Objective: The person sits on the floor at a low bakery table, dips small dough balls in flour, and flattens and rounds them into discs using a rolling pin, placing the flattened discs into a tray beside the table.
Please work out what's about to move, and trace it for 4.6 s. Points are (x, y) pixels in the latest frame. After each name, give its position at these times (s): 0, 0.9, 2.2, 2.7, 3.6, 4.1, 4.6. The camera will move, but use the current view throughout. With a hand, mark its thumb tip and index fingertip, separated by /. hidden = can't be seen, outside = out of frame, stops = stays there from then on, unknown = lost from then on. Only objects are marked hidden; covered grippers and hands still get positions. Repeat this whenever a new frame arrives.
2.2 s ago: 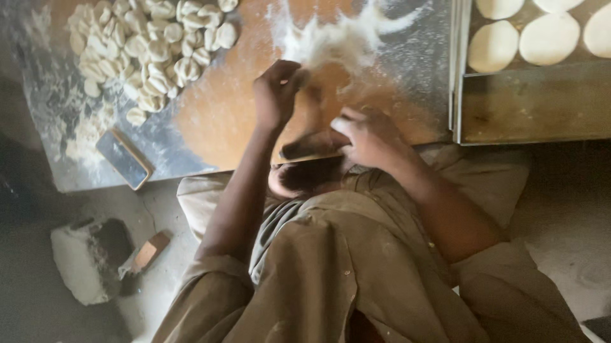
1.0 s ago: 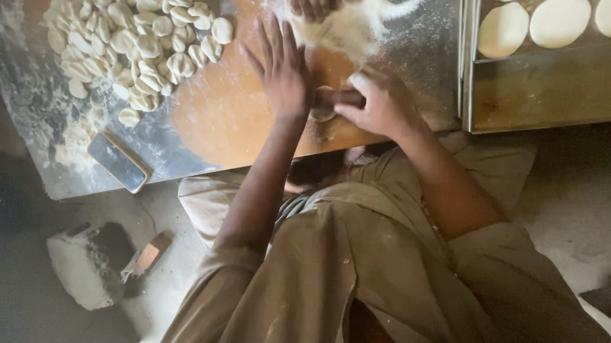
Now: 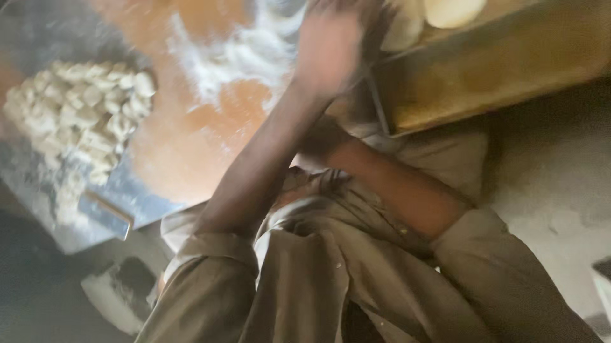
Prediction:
wooden rolling pin: hidden (273, 159) (264, 126) (272, 158) (286, 82) (270, 161) (270, 165)
dough piece: hidden hidden hidden hidden hidden (203, 97) (217, 86)
right hand: (293, 152)/(288, 137) (290, 154)/(279, 138) (277, 134)/(282, 115) (294, 149)/(281, 138) (305, 92)/(313, 83) (287, 153)/(282, 141) (285, 165)/(278, 145)

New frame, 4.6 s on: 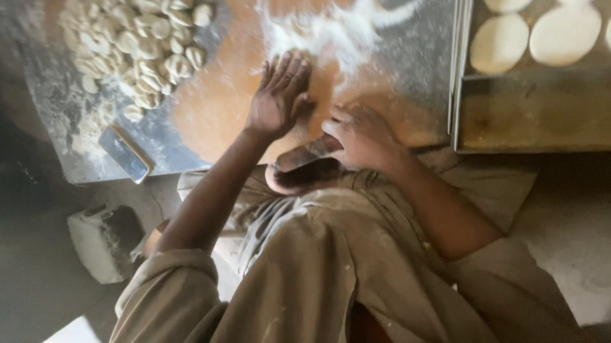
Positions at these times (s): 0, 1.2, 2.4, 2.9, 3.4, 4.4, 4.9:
wooden rolling pin: (317, 151) (325, 136) (322, 136) (325, 129) (320, 123) (311, 126) (311, 127)
dough piece: (298, 59) (486, 104) stops
left hand: (307, 92)/(304, 61) (321, 93)/(318, 85) (319, 132)/(314, 119) (320, 120)/(310, 106) (305, 110)/(294, 102) (296, 116)/(289, 109) (294, 118)/(288, 111)
right hand: (332, 155)/(331, 133) (339, 138)/(349, 106) (520, 122)/(532, 97) (536, 112)/(537, 83) (421, 151)/(377, 150) (418, 137)/(394, 131) (434, 158)/(395, 144)

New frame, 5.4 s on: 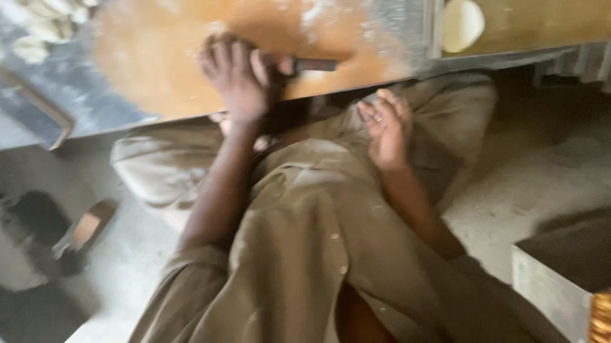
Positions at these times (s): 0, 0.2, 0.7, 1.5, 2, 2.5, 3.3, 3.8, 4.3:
wooden rolling pin: (279, 65) (284, 63) (268, 61) (308, 1) (290, 86) (295, 87) (292, 71) (275, 81) (288, 75)
dough piece: (31, 50) (31, 50) (58, 54) (172, 59) outside (277, 12) (277, 42) (510, 14) (502, 19)
left hand: (259, 51)/(251, 45) (247, 52)/(233, 41) (126, 63)/(92, 51) (177, 65)/(160, 54) (279, 3)/outside (287, 54)/(279, 12) (262, 47)/(262, 25) (466, 24)/(492, 12) outside
right hand: (383, 98)/(383, 89) (379, 87)/(382, 82) (281, 71)/(281, 43) (321, 31)/(329, 4) (314, 89)/(300, 66) (309, 92)/(309, 71) (315, 76)/(311, 52) (306, 80)/(297, 59) (309, 78)/(310, 70)

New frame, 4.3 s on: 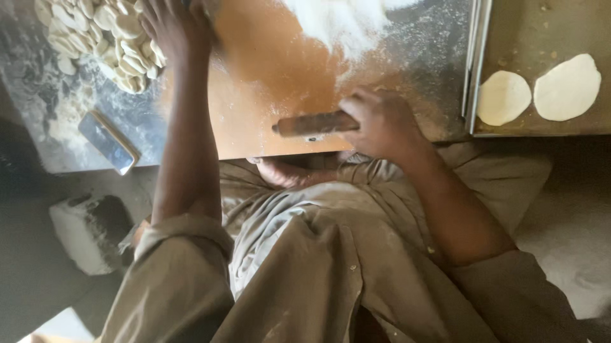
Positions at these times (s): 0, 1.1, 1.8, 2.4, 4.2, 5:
wooden rolling pin: (327, 123) (321, 145) (319, 91) (318, 135) (316, 118) (318, 126)
left hand: outside (330, 99)/(319, 58) (296, 35)/outside (292, 97)/(288, 90) (215, 6)/outside (278, 51)/(281, 36)
right hand: (347, 127)/(349, 119) (352, 149)/(337, 126) (330, 108)/(345, 93) (340, 147)/(341, 122) (330, 130)/(341, 105) (340, 134)/(336, 106)

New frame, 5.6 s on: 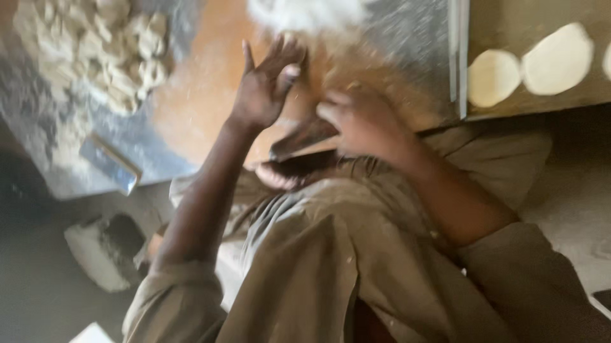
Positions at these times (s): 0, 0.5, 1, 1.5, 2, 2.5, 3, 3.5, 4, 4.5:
wooden rolling pin: (310, 136) (311, 84) (311, 134) (306, 106) (302, 140) (310, 141) (348, 45) (308, 132) (312, 146) (312, 123)
dough piece: (294, 46) (297, 107) (297, 107) (297, 107) (291, 71) (497, 35) stops
dough piece: hidden hidden hidden hidden hidden hidden hidden (201, 92) (244, 93) (295, 96)
left hand: (304, 82)/(302, 49) (284, 30)/outside (283, 97)/(282, 93) (272, 51)/(271, 51) (307, 67)/(307, 65) (347, 53)/(356, 33) (216, 108)/(199, 94) (200, 96)/(199, 80) (312, 85)/(301, 48) (289, 113)/(282, 74)
right hand: (336, 144)/(331, 117) (322, 96)/(332, 73) (335, 140)/(332, 118) (317, 122)/(329, 98) (326, 136)/(317, 116) (327, 135)/(322, 126) (360, 63)/(373, 43) (328, 136)/(323, 111) (335, 145)/(314, 119) (332, 132)/(334, 115)

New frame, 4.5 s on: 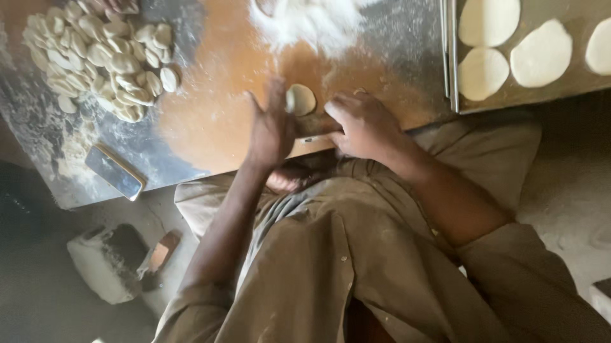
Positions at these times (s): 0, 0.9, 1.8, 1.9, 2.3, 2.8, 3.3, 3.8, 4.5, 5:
wooden rolling pin: (313, 125) (304, 124) (309, 140) (308, 141) (305, 142) (325, 82) (309, 130) (304, 141) (307, 147) (311, 131)
dough piece: (300, 99) (300, 99) (365, 28) (385, 27) (426, 25) (487, 22) (548, 19) stops
dough piece: hidden hidden hidden hidden hidden hidden hidden (241, 97) (275, 103) (303, 108)
left hand: (290, 117)/(282, 79) (272, 93)/(266, 93) (364, 31)/(364, 31) (457, 37)/(459, 34) (292, 27)/outside (231, 105)/(212, 85) (238, 75)/(246, 65) (239, 95)/(235, 86) (312, 92)/(302, 57) (298, 113)/(286, 73)
right hand: (333, 133)/(335, 116) (328, 132)/(328, 113) (331, 126)/(325, 116) (328, 129)/(323, 118) (328, 132)/(324, 121) (345, 88)/(351, 68) (328, 128)/(328, 113) (329, 141)/(317, 116) (334, 142)/(322, 123) (331, 136)/(333, 120)

